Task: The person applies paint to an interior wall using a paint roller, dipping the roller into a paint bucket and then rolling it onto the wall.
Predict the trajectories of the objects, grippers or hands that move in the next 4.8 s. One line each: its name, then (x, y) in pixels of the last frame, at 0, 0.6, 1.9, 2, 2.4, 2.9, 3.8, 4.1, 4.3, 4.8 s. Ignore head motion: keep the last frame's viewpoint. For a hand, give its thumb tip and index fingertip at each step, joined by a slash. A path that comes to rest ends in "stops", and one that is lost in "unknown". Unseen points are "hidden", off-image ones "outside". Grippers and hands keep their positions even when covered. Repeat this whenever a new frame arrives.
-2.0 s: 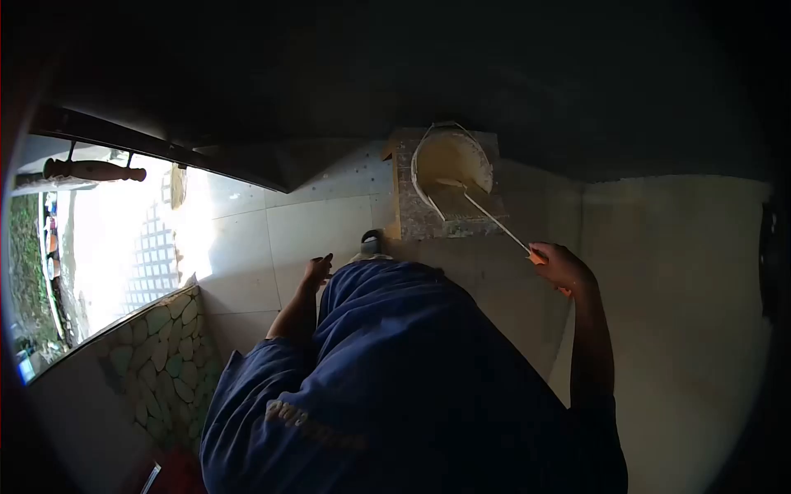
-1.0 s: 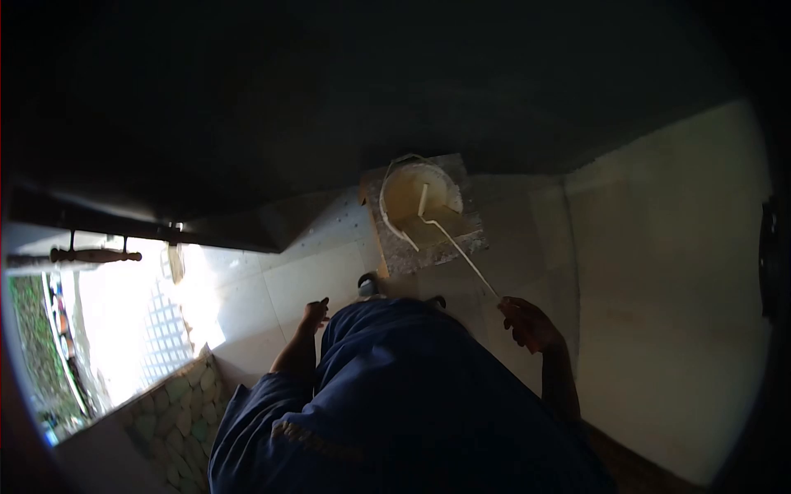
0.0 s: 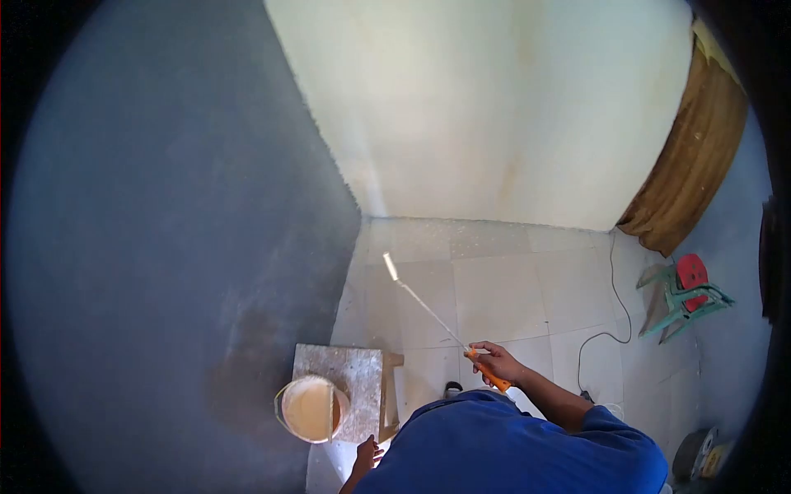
long paint roller with orange handle: (438, 319) (549, 264) (577, 112) (579, 107) (577, 100) (573, 97) (581, 90) (575, 117) (575, 114) (585, 70)
left hand: (377, 434)/(378, 443) (401, 372)/(399, 383) (448, 227)/(445, 235) (455, 223)/(452, 230) (484, 192)/(482, 199) (451, 221)/(447, 230) (475, 217)/(472, 227) unknown
right hand: (475, 356)/(468, 348) (549, 319)/(555, 308) (574, 157)/(579, 150) (577, 151)/(582, 144) (581, 141)/(586, 133) (574, 134)/(578, 131) (589, 123)/(584, 133) (583, 149)/(578, 159) (583, 147)/(580, 157) (592, 103)/(588, 114)

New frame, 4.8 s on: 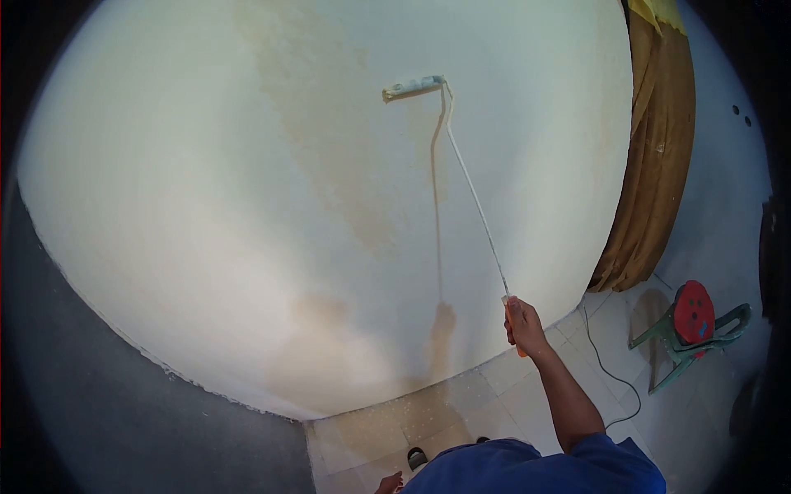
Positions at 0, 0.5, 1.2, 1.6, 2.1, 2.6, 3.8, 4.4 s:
long paint roller with orange handle: (481, 211) (485, 301) (470, 171) (471, 224) (479, 275) (464, 170) (463, 241) (467, 295)
right hand: (513, 299)/(511, 322) (511, 369)/(509, 385) (505, 255)/(502, 282) (502, 307)/(500, 327) (504, 348)/(502, 366) (505, 259)/(504, 285) (499, 325)/(499, 345) (493, 368)/(492, 384)

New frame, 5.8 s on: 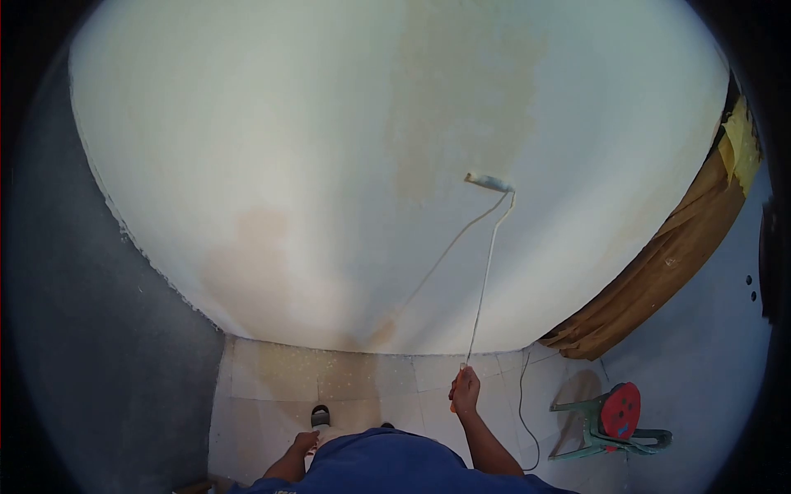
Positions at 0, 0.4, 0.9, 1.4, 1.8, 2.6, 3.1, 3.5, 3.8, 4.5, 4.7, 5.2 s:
long paint roller with orange handle: (482, 294) (526, 216) (481, 294) (520, 228) (501, 289) (489, 309) (527, 235) (485, 293) (475, 306) (497, 277) (501, 293) (567, 237)
right hand: (471, 367)/(460, 380) (508, 305)/(496, 321) (471, 366)/(462, 381) (509, 310)/(492, 326) (491, 361)/(477, 375) (483, 374)/(471, 388) (519, 320)/(503, 337) (476, 365)/(464, 380) (463, 372)/(452, 386) (485, 351)/(470, 366) (486, 365)/(472, 380) (548, 316)/(530, 334)

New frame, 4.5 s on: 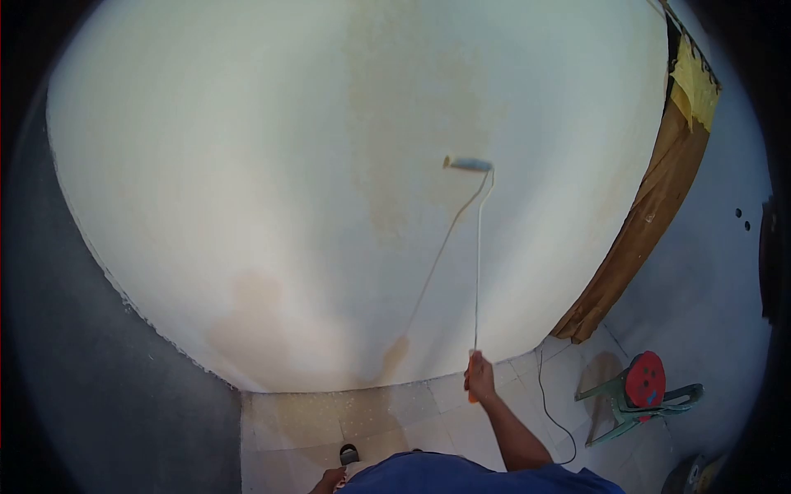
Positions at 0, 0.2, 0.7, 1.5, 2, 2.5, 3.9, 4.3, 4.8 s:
long paint roller with orange handle: (477, 279) (483, 292) (530, 224) (507, 276) (509, 261) (515, 216) (497, 273) (467, 294) (473, 246)
left hand: (346, 465)/(346, 473) (344, 462)/(345, 472) (343, 465)/(340, 472) (352, 459)/(346, 466) (353, 459)/(346, 464) (345, 453)/(337, 457) (317, 442)/(315, 440) (300, 434)/(301, 438) (297, 430)/(297, 438)
right hand: (481, 349)/(472, 367) (486, 362)/(477, 380) (530, 301)/(518, 322) (510, 344)/(501, 362) (509, 334)/(499, 353) (516, 299)/(503, 321) (490, 352)/(475, 372) (454, 366)/(439, 386) (454, 333)/(437, 353)

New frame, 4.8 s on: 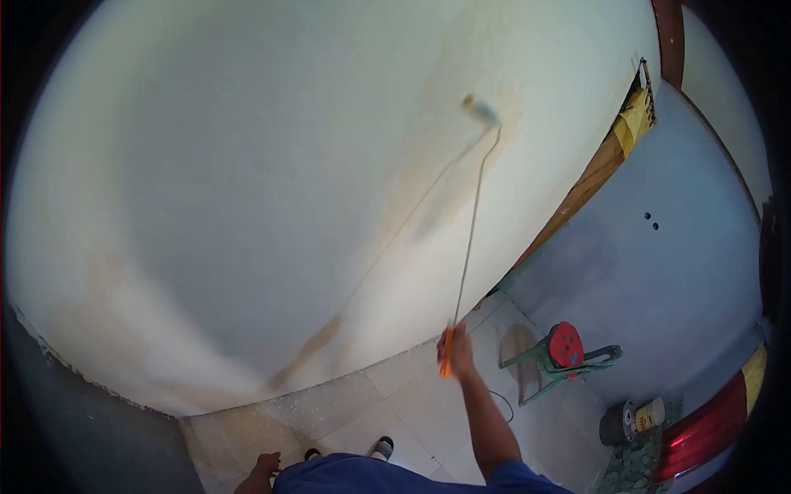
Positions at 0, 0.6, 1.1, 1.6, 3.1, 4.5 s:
long paint roller with orange handle: (471, 245) (431, 320) (465, 279) (478, 240) (500, 232) (486, 243)
left hand: (280, 454)/(281, 462) (288, 474)/(282, 471) (286, 441)/(287, 446) (306, 463)/(298, 458) (269, 359)/(269, 369) (261, 175)/(245, 145)
right hand: (464, 324)/(443, 344) (439, 385)/(423, 405) (471, 342)/(455, 365) (478, 308)/(465, 332) (500, 297)/(486, 319) (484, 307)/(473, 325)

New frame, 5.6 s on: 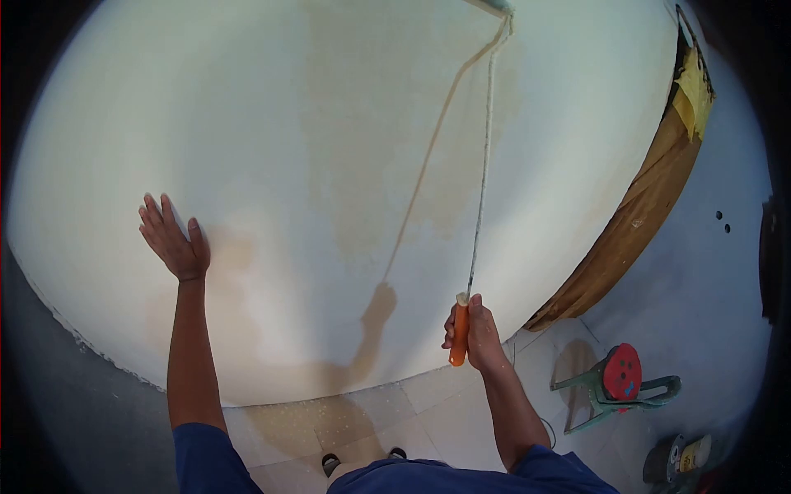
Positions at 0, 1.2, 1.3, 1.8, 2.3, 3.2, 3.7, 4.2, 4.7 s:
long paint roller with orange handle: (483, 185) (463, 214) (464, 207) (428, 334) (432, 310) (436, 348) (469, 313) (464, 325) (474, 274)
right hand: (478, 294)/(457, 322) (449, 311)/(432, 339) (451, 304)/(435, 333) (433, 401)/(428, 422) (438, 382)/(433, 405) (449, 412)/(446, 432) (469, 384)/(458, 405) (467, 388)/(461, 411) (470, 358)/(461, 383)

